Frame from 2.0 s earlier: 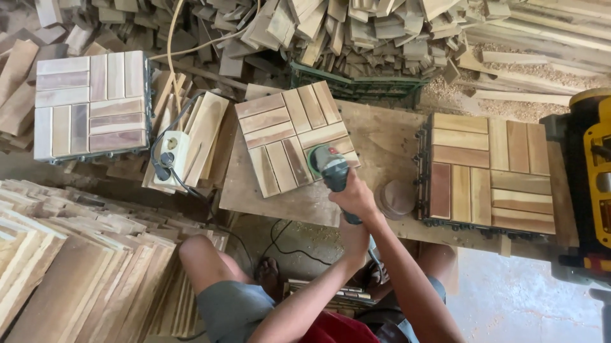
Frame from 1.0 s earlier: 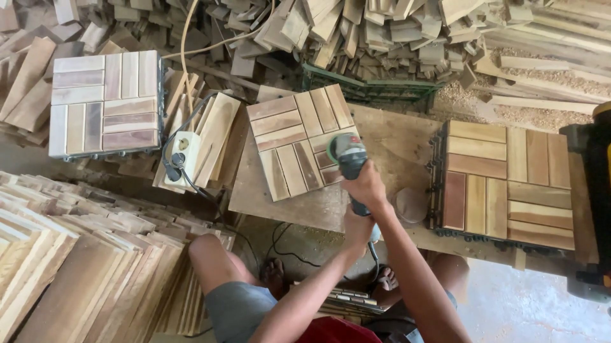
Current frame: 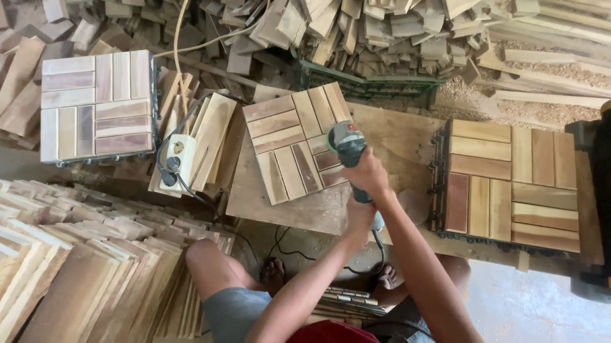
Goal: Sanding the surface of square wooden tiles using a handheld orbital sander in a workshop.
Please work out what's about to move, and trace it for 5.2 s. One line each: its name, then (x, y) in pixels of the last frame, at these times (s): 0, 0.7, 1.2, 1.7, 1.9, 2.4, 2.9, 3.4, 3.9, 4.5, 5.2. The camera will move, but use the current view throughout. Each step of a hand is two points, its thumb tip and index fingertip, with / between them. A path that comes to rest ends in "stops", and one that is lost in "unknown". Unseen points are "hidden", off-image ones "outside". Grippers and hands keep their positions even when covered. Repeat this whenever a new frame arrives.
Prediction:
blue-gray corded sander with green disc: (355, 166) (360, 161) (338, 168) (360, 168) (334, 172) (357, 170) (369, 165) (370, 163) (343, 177) (367, 182) (388, 175)
left hand: (393, 208)/(381, 199) (392, 203)/(379, 195) (388, 212)/(375, 203) (399, 209)/(383, 202) (394, 219)/(379, 211) (403, 214)/(386, 206) (403, 201)/(386, 195) (386, 197)/(372, 191) (281, 136)/(249, 135) (275, 132)/(252, 125) (282, 106)/(258, 97)
right hand: (340, 172)/(361, 157) (347, 161)/(368, 150) (322, 163)/(329, 130) (345, 158)/(355, 129) (317, 170)/(317, 139) (340, 162)/(347, 132) (353, 152)/(364, 124) (354, 146)/(368, 117) (321, 166)/(324, 136) (348, 167)/(355, 137) (372, 159)/(389, 132)

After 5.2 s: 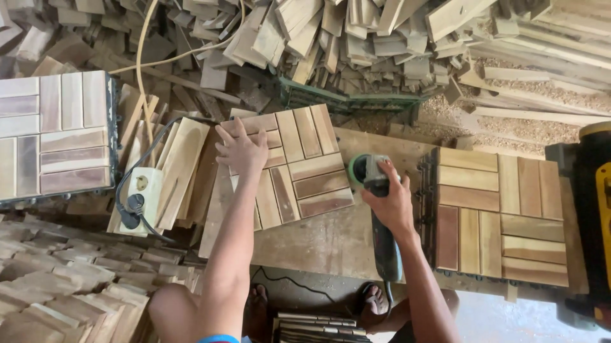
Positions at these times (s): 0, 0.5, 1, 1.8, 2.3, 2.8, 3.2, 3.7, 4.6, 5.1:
blue-gray corded sander with green disc: (380, 212) (382, 254) (362, 284) (342, 299) (358, 287) (376, 272) (363, 275) (355, 281) (363, 271) (372, 268)
square wooden slatted deck tile: (286, 165) (289, 177) (292, 209) (299, 237) (303, 221) stops
left hand: (263, 132)/(236, 121) (294, 130)/(281, 117) (282, 163)/(256, 149) (308, 298)/(259, 258) (303, 293)/(275, 238) (291, 288)/(276, 236) (299, 288)/(274, 233) (296, 286)/(275, 232) (298, 301)/(285, 264) (310, 291)/(287, 254)
right hand: (362, 194)/(379, 163) (363, 241)/(379, 207) (344, 269)/(352, 232) (319, 281)/(325, 246) (338, 269)/(349, 235) (362, 251)/(376, 220) (345, 256)/(356, 225) (337, 260)/(347, 228) (346, 250)/(360, 222) (359, 247)/(373, 218)

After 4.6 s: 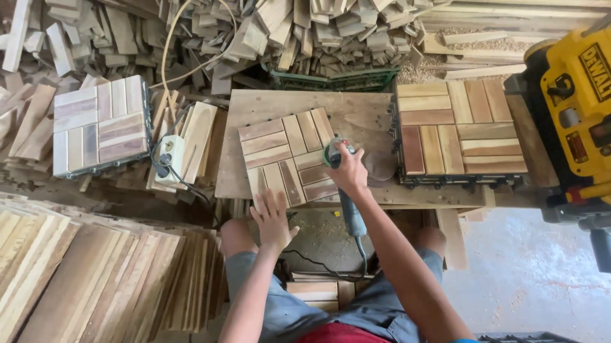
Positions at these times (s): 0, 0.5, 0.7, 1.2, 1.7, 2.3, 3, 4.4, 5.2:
blue-gray corded sander with green disc: (345, 187) (352, 184) (340, 187) (350, 184) (349, 186) (348, 186) (346, 187) (352, 176) (353, 187)
left hand: (298, 228)/(281, 192) (305, 215)/(283, 188) (301, 194)/(279, 169) (307, 195)/(278, 167) stops
right hand: (328, 170)/(335, 146) (338, 167)/(345, 142) (324, 173)/(328, 148) (336, 169)/(342, 143) (334, 171)/(340, 145) (334, 172)/(339, 146) (331, 173)/(337, 147) (338, 159)/(344, 134) (338, 170)/(345, 145)

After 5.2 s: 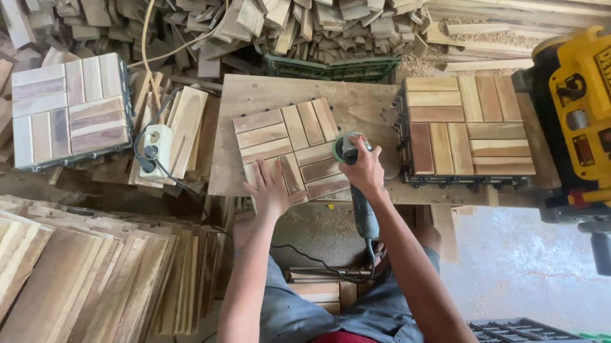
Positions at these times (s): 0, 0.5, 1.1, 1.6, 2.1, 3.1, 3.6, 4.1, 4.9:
blue-gray corded sander with green disc: (358, 185) (341, 188) (361, 183) (357, 180) (325, 187) (332, 191) (338, 199) (360, 192) (365, 196)
left hand: (308, 193)/(277, 163) (307, 192)/(277, 162) (309, 196)/(277, 162) (308, 195)/(277, 162) (306, 192)/(271, 162) (306, 191)/(271, 163) (302, 186)/(273, 163) (294, 183)/(274, 165) (286, 180)/(275, 163)
right hand: (343, 167)/(350, 140) (323, 171)/(330, 144) (346, 165)/(356, 138) (343, 162)/(352, 134) (306, 171)/(310, 144) (312, 176)/(317, 147) (320, 185)/(325, 156) (345, 174)/(355, 146) (348, 178)/(359, 150)

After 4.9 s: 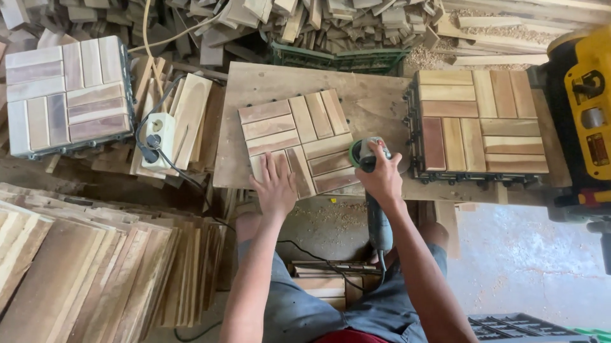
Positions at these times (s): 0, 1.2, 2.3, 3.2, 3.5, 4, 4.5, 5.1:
blue-gray corded sander with green disc: (374, 192) (335, 197) (359, 212) (365, 209) (346, 216) (371, 209) (362, 218) (357, 220)
right hand: (357, 174)/(369, 145) (315, 183)/(319, 153) (343, 196)/(351, 166) (348, 192)/(356, 163) (327, 206)/(329, 174) (357, 191)/(366, 163) (344, 206)/(347, 173) (338, 207)/(343, 175)

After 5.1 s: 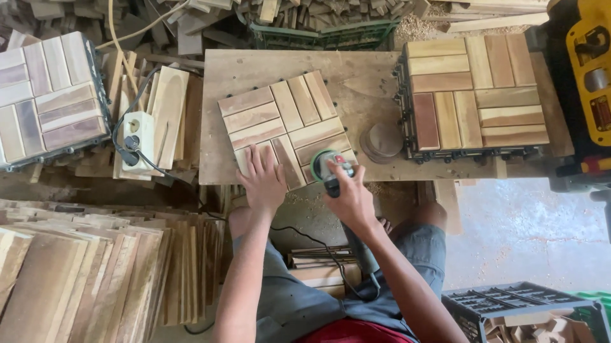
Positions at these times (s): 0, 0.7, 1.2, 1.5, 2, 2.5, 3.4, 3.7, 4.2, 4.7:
blue-gray corded sander with green disc: (347, 210) (368, 202) (338, 210) (342, 209) (363, 204) (361, 199) (351, 195) (328, 198) (347, 185) (347, 174)
right hand: (327, 198)/(329, 164) (352, 185)/(360, 154) (318, 200)/(317, 165) (321, 200)/(322, 164) (345, 189)/(352, 156) (343, 184)/(351, 151) (334, 179)/(340, 145) (306, 186)/(310, 152) (328, 170)/(338, 136) (332, 157)/(338, 126)

